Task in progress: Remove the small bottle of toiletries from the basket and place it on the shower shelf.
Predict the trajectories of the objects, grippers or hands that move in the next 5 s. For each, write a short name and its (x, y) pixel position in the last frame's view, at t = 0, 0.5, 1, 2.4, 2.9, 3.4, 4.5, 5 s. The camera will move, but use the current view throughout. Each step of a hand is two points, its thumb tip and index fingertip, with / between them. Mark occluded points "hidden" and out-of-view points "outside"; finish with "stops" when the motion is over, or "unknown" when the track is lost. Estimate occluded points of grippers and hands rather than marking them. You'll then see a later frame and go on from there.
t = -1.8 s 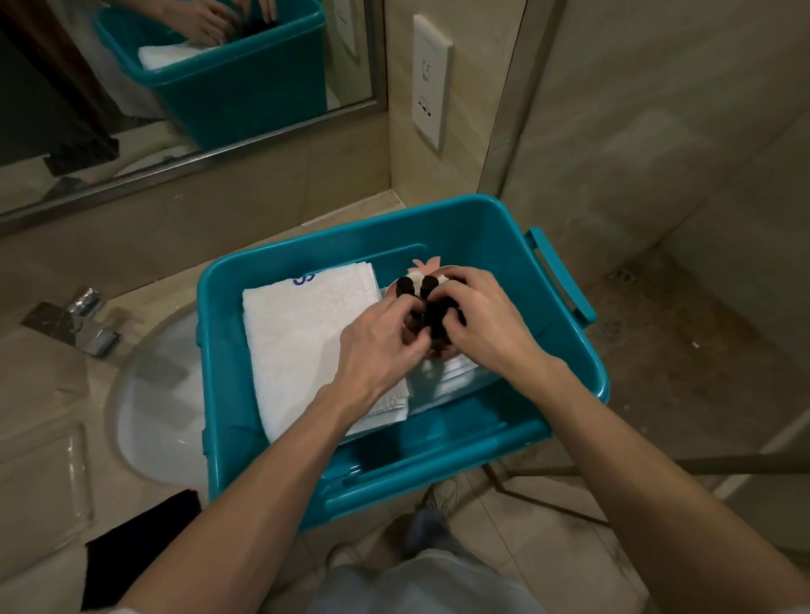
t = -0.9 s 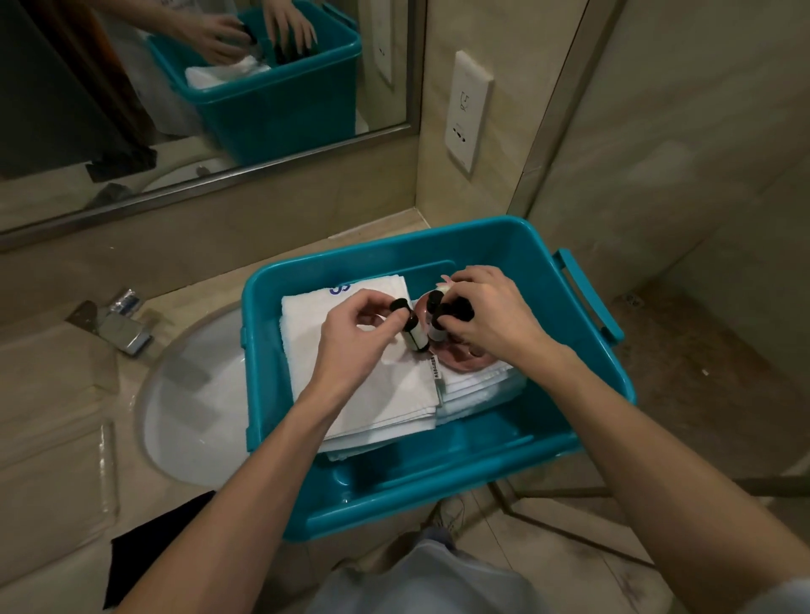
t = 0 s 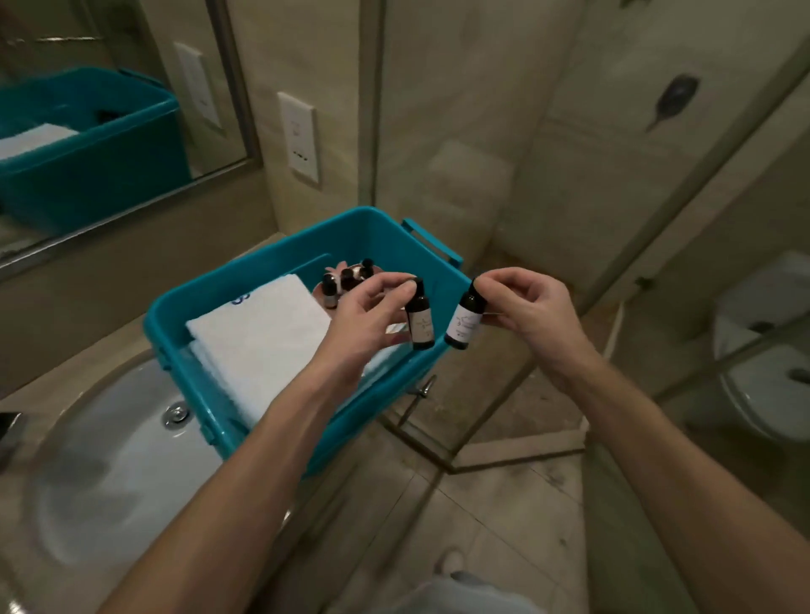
small dark bottle with beige label: (420, 315) (662, 381) (806, 439) (698, 118) (674, 37) outside outside outside
small dark bottle with white label: (466, 318) (705, 393) outside (714, 121) (694, 38) outside outside outside
left hand: (411, 287)/(420, 285) (678, 348)/(680, 359) outside (712, 101)/(705, 109) (684, 22)/(678, 28) outside outside outside
right hand: (481, 284)/(475, 285) (712, 349)/(686, 354) outside (715, 102)/(706, 114) (692, 19)/(686, 28) outside outside outside

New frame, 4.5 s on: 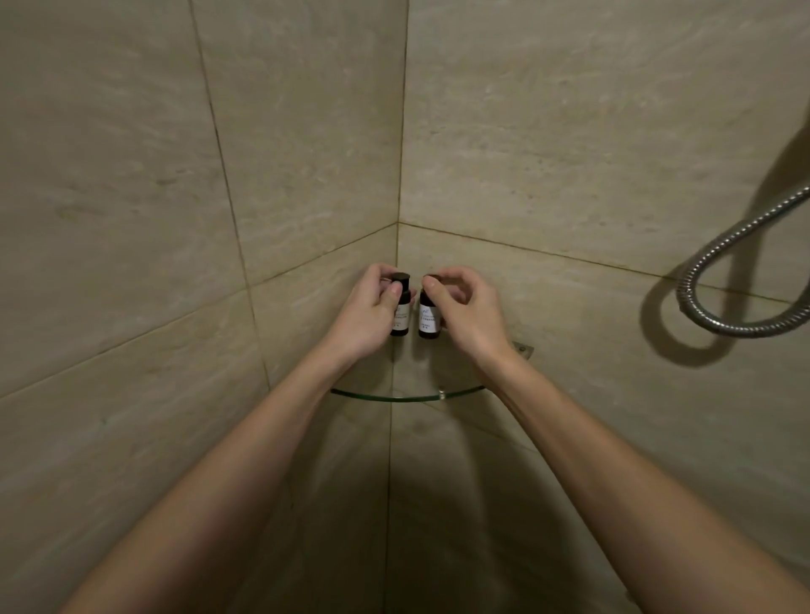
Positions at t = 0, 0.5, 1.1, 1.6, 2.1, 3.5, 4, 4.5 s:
left hand: (395, 284)/(401, 277) (401, 289)/(400, 279) (401, 311)/(392, 284) (398, 315)/(394, 288) (400, 319)/(390, 295) outside unknown
right hand: (427, 282)/(431, 279) (429, 306)/(439, 286) (419, 317)/(430, 294) (418, 316)/(432, 302) (424, 319)/(437, 306) unknown

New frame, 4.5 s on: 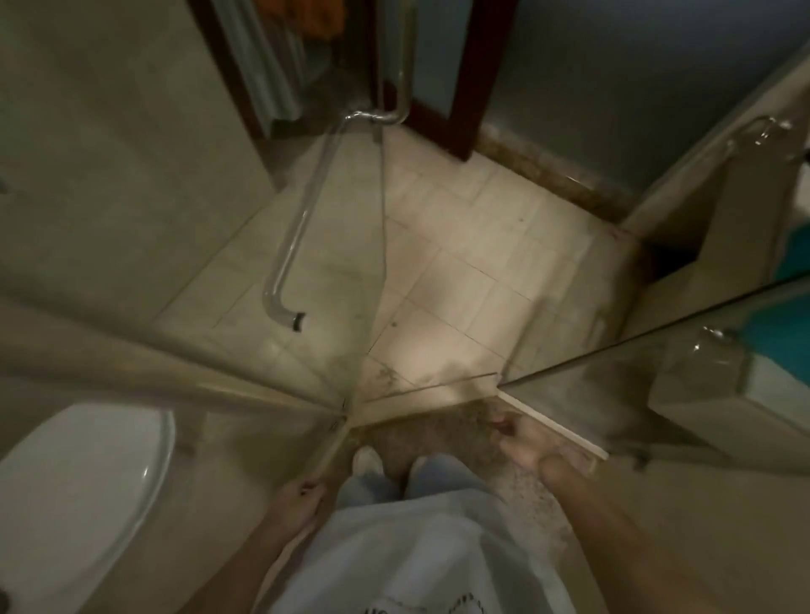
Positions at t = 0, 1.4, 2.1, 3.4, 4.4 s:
left hand: (319, 499)/(325, 507) (444, 231)/(443, 233) (758, 123)/(763, 127) outside outside
right hand: (491, 440)/(490, 432) (618, 238)/(615, 238) outside outside outside

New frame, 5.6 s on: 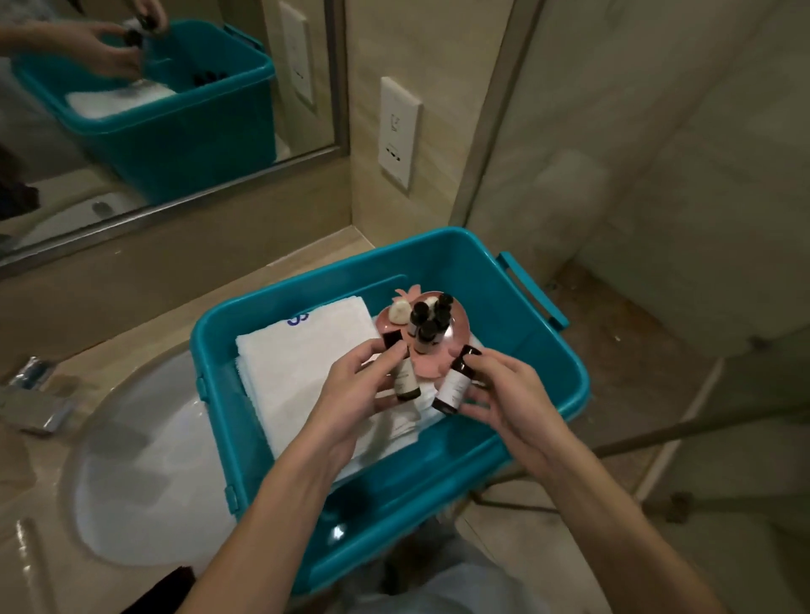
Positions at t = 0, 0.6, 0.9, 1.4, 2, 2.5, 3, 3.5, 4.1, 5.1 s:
small dark bottle with beige label: (401, 366) (654, 466) outside outside outside outside outside outside outside outside
small dark bottle with white label: (457, 380) (710, 506) outside outside outside outside outside outside outside outside
left hand: (406, 344)/(414, 346) (680, 451)/(666, 435) outside outside outside outside outside outside outside outside
right hand: (461, 359)/(447, 361) (730, 484)/(713, 467) outside outside outside outside outside outside outside outside

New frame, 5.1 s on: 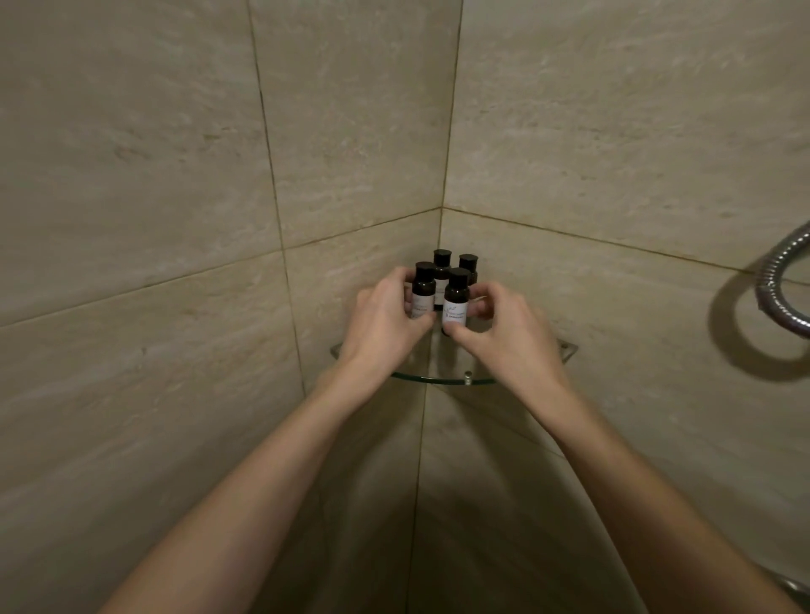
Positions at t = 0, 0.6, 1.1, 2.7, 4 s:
left hand: (433, 310)/(423, 273) (431, 306)/(417, 279) (431, 303)/(418, 283) outside unknown

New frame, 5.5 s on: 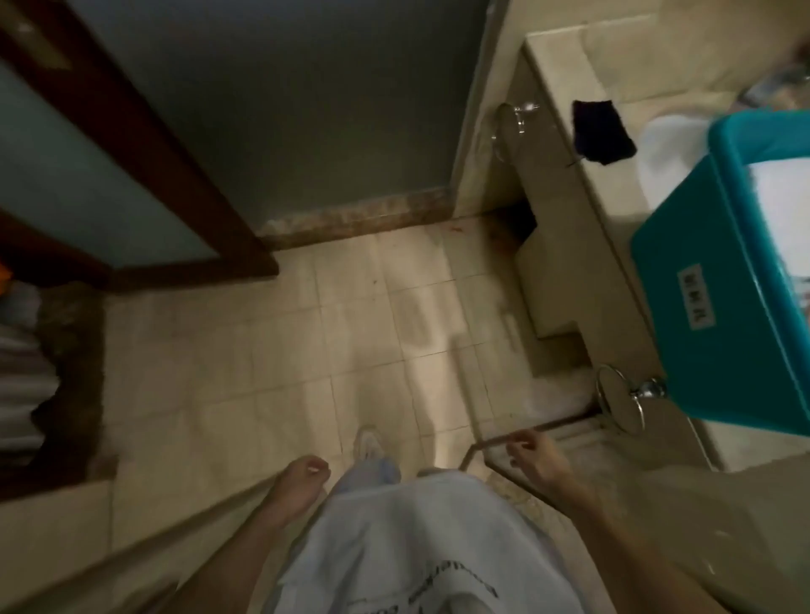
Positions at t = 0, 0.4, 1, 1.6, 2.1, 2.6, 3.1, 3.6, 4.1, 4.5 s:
left hand: (326, 473)/(328, 474) (353, 321)/(359, 322) (444, 216)/(447, 219) outside outside outside outside outside outside outside
right hand: (505, 447)/(506, 450) (498, 411)/(499, 416) (574, 246)/(572, 241) outside outside outside outside outside outside outside

